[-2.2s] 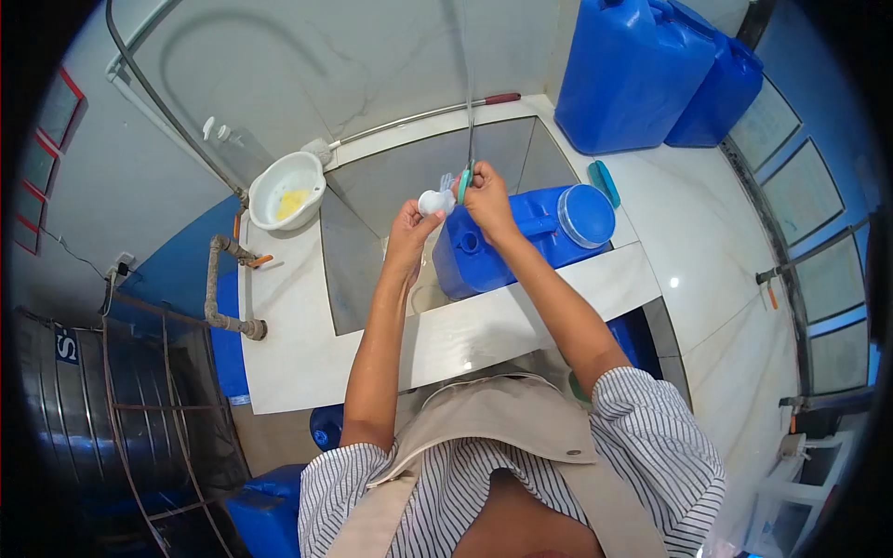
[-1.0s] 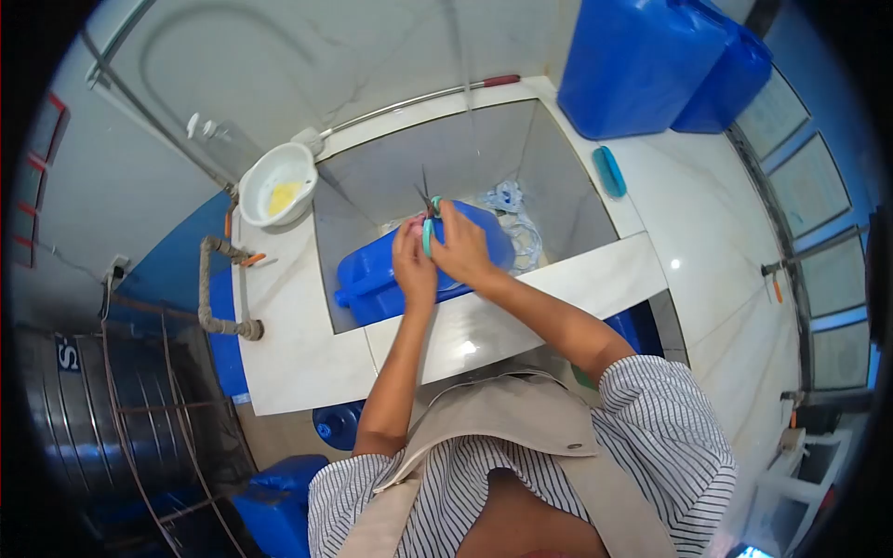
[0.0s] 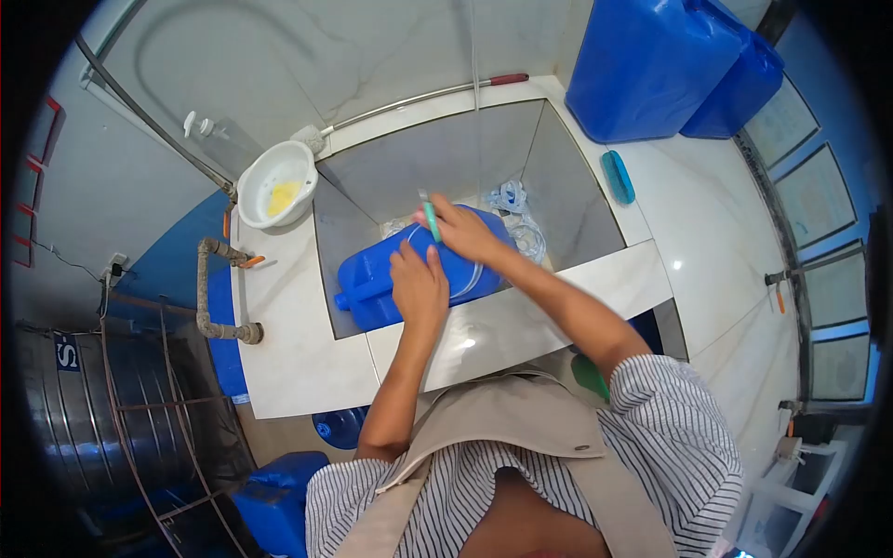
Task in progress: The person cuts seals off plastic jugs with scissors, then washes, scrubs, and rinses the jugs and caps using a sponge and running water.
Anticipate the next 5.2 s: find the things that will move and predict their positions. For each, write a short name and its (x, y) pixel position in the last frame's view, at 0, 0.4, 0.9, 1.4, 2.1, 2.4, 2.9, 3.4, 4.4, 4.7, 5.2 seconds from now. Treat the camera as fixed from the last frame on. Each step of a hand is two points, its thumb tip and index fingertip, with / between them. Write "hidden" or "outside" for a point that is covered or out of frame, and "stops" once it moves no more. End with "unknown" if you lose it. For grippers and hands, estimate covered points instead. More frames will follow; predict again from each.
teal-handled scissors: (430, 218) (433, 151) (378, 215) (461, 241) (390, 171) (486, 215) (516, 224) (530, 203) (607, 197) (659, 228) (659, 243)
large round blue lid: (449, 265) (449, 257) (441, 260) (439, 258) (402, 262) (427, 224) (483, 206) (512, 237) (419, 134) (475, 146) (302, 240)
printed plastic seal ring: (474, 276) (475, 261) (475, 259) (447, 296) (440, 250) (401, 185) (459, 170) (504, 195) hidden hidden hidden
left hand: (440, 251)/(415, 245) (469, 260)/(439, 216) (472, 305)/(438, 305) (453, 244)/(410, 232) (378, 252)/(371, 262) (407, 205)/(392, 193) (474, 186)/(465, 168) (523, 218)/(516, 198) (400, 157)/(374, 141) (435, 143)/(435, 129) (278, 247)/(291, 225)
right hand: (416, 218)/(423, 207) (427, 141)/(413, 153) (373, 224)/(384, 232) (447, 244)/(455, 225) (387, 174)/(372, 191) (476, 206)/(471, 234) (527, 221)/(511, 262) (546, 211)/(549, 184) (609, 202)/(622, 196) (659, 251)/(662, 245) (332, 184)/(326, 177)

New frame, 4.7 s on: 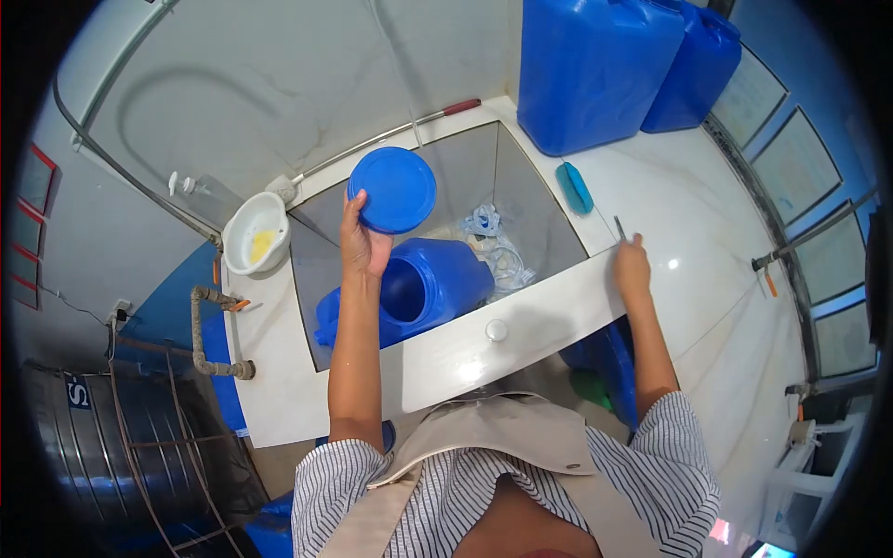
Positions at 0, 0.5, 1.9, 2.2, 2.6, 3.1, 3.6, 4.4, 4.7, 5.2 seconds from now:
blue plastic jug: (419, 290) (419, 290) (419, 290) (419, 290) (419, 290) (419, 290) (395, 305) (409, 277) (405, 274) (428, 235)
large round blue lid: (392, 190) (283, 283) (371, 218) (361, 213) (336, 226) (299, 284) (275, 338) stops
small white cap: (497, 331) (497, 331) (497, 331) (497, 331) (497, 331) (497, 331) (497, 331) (304, 316) (272, 331) (272, 331)
yellow sponge: (261, 244) (261, 244) (305, 196) (365, 172) (333, 227) (384, 251) (391, 252) (397, 194) (399, 188) (447, 173)
left hand: (362, 191)/(366, 177) (251, 293)/(263, 273) (308, 212)/(336, 201) (309, 210)/(329, 206) (302, 210)/(325, 202) (296, 268)/(272, 253) (419, 352)/(420, 335) (304, 328)/(296, 310) (318, 300)/(295, 272) (403, 211)/(391, 206)
right hand: (623, 256)/(626, 250) (290, 235)/(286, 228) (315, 198)/(321, 180) (347, 170)/(369, 178) (348, 215)/(349, 207) (382, 257)/(389, 252) (395, 268)/(395, 251) (409, 201)/(406, 194) (408, 194)/(403, 185) (442, 183)/(453, 168)

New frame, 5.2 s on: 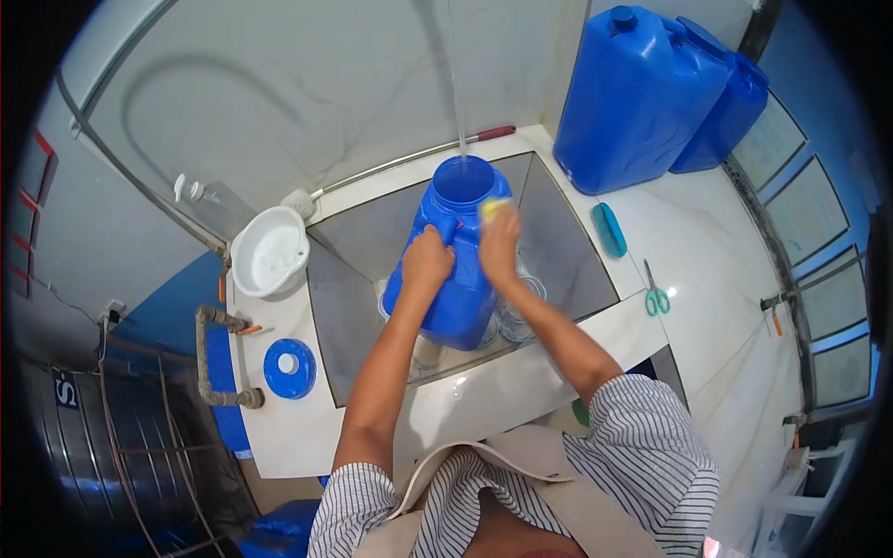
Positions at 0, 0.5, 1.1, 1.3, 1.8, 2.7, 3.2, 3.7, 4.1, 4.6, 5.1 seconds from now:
blue plastic jug: (453, 265) (445, 250) (401, 293) (400, 288) (402, 286) (422, 274) (436, 273) (439, 259) (421, 266) (422, 266) (437, 260)
yellow sponge: (493, 209) (444, 263) (390, 275) (457, 308) (470, 292) (402, 216) (431, 195) (415, 197) (419, 252) (426, 247) (452, 243)
left hand: (446, 248)/(432, 240) (426, 236)/(407, 253) (342, 297)/(351, 319) (343, 295)/(350, 317) (344, 294)/(353, 315) (381, 257)/(363, 238) (406, 266)/(387, 240) (417, 276)/(403, 254) (369, 250)/(366, 250) (376, 236)/(365, 237) (398, 213)/(385, 210)
right hand: (486, 219)/(498, 203) (459, 283)/(446, 268) (396, 276)/(392, 274) (458, 311)/(453, 301) (456, 300)/(466, 289) (399, 238)/(397, 214) (434, 196)/(437, 191) (429, 201)/(415, 202) (415, 274)/(423, 245) (425, 271)/(426, 245) (453, 268)/(454, 233)

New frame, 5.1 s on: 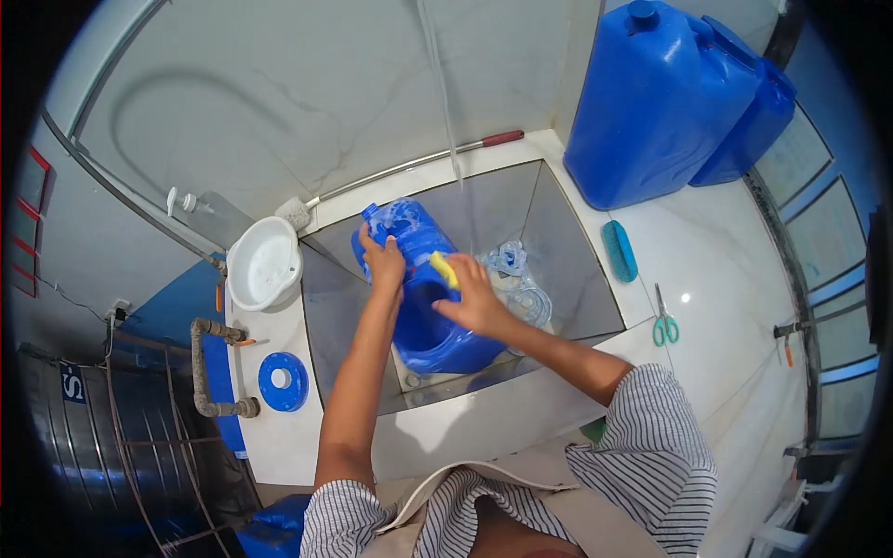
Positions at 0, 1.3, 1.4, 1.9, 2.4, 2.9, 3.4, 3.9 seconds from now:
blue plastic jug: (426, 290) (477, 304) (475, 324) (469, 388) (447, 400) (448, 370) (449, 376) (461, 386)
yellow sponge: (444, 269) (492, 225) (507, 263) hidden hidden hidden hidden hidden
left hand: (391, 230)/(378, 225) (451, 294)/(437, 285) (463, 323)/(450, 303) (476, 451)/(475, 447) (449, 467)/(444, 464) (460, 395)/(462, 383) (464, 418)/(461, 415) (456, 448)/(455, 450)
right hand: (445, 296)/(447, 258) (504, 213)/(505, 195) (517, 261)/(512, 250) (511, 340)/(501, 321) (467, 319)/(459, 297) (507, 312)/(499, 292) (525, 366)/(515, 366) (477, 361)/(470, 362)

